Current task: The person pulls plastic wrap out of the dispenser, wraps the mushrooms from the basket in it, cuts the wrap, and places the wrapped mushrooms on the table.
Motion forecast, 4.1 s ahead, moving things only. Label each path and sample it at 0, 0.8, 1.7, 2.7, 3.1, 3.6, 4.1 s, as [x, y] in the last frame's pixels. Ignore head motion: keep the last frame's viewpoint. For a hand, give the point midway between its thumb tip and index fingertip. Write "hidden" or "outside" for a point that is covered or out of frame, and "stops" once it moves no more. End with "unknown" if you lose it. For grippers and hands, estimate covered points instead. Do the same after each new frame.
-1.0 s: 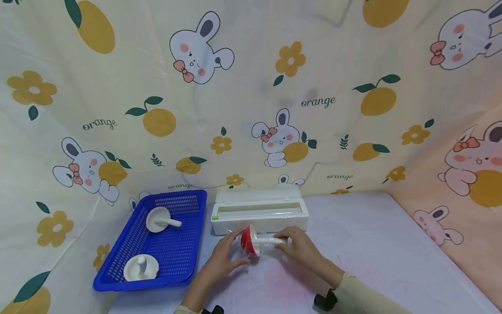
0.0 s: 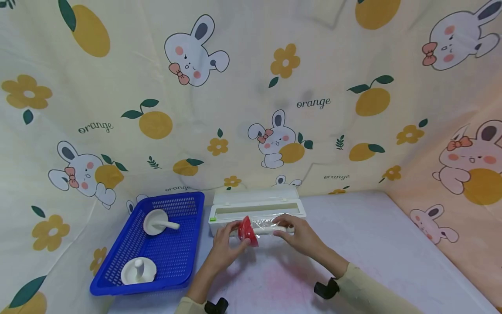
red-capped toy mushroom: [252, 231] [248, 211] [246, 195] [247, 190] [249, 207] [249, 228] [251, 241]
clear plastic wrap sheet: [264, 226] [261, 209] [260, 198] [261, 194] [261, 208] [262, 222] [262, 232]
left hand: [250, 230] [246, 208] [242, 191] [242, 188] [243, 204] [244, 223] [246, 236]
right hand: [277, 229] [274, 211] [273, 191] [276, 188] [276, 204] [277, 228] [277, 243]

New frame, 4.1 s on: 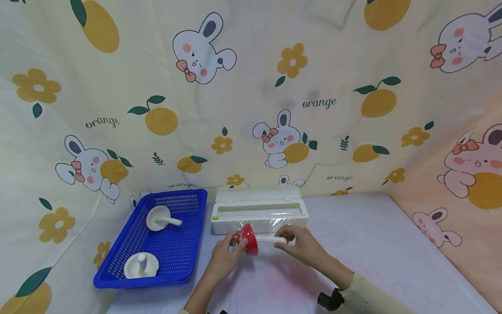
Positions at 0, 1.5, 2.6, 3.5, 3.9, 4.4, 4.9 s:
red-capped toy mushroom: [253, 240] [254, 240] [251, 244] [249, 249] stops
clear plastic wrap sheet: [265, 231] [266, 233] [263, 235] [256, 242] [251, 240] stops
left hand: [248, 235] [253, 236] [249, 241] [245, 243] [233, 235] [220, 225] [221, 218]
right hand: [279, 242] [280, 243] [277, 239] [270, 233] [263, 227] [249, 214] [243, 207]

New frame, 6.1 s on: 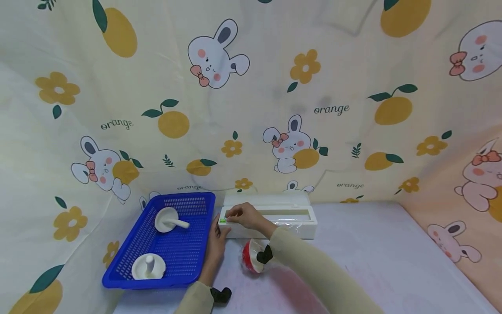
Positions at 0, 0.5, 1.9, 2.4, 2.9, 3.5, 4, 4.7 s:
green slide cutter: [223, 221] [222, 221] [225, 220] [229, 220] [250, 220] [278, 221] [306, 221] [312, 221]
right hand: [231, 219] [230, 220] [232, 221] [237, 221] [257, 222] [285, 222] [314, 222] [313, 222]

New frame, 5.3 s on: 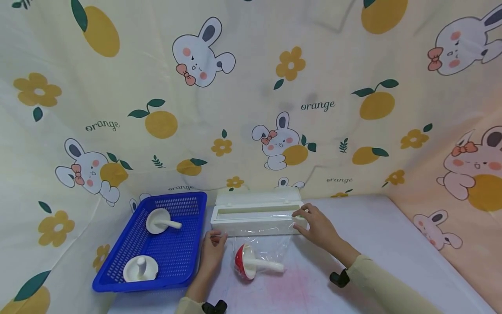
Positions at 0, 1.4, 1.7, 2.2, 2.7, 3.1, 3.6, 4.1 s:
red-capped toy mushroom: [251, 263] [251, 263] [251, 262] [251, 259] [252, 258] [253, 255] [258, 254] [258, 254]
clear plastic wrap sheet: [263, 248] [262, 260] [260, 258] [261, 255] [258, 256] [259, 256] [265, 255] [265, 254]
left hand: [227, 233] [233, 257] [239, 263] [242, 251] [247, 251] [248, 245] [255, 249] [254, 249]
right hand: [298, 223] [288, 264] [280, 263] [273, 255] [269, 263] [270, 258] stops

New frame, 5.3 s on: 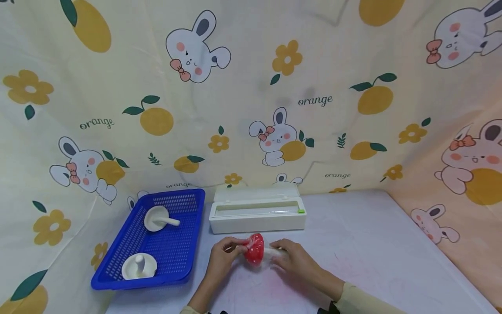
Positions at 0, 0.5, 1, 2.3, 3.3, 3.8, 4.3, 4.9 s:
red-capped toy mushroom: [258, 249] [258, 246] [258, 249] [278, 232] [322, 194] [323, 197] [321, 200] [320, 201]
clear plastic wrap sheet: [264, 251] [264, 249] [263, 251] [282, 234] [324, 200] [325, 201] [323, 204] [321, 205]
left hand: [251, 243] [251, 238] [251, 241] [248, 232] [229, 212] stops
right hand: [276, 253] [279, 251] [277, 254] [298, 241] [337, 210] [337, 212] [335, 213] [332, 215]

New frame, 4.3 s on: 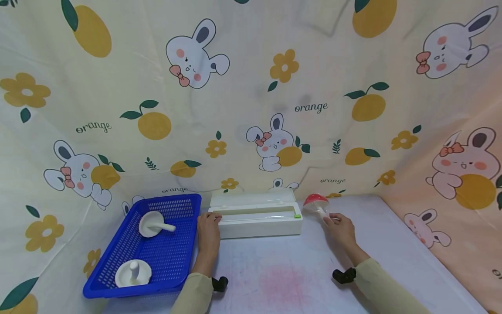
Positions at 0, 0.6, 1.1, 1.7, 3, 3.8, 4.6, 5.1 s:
right hand: [331, 218] [328, 219] [321, 209] [295, 215] [296, 215] [291, 215] [280, 216] [280, 215]

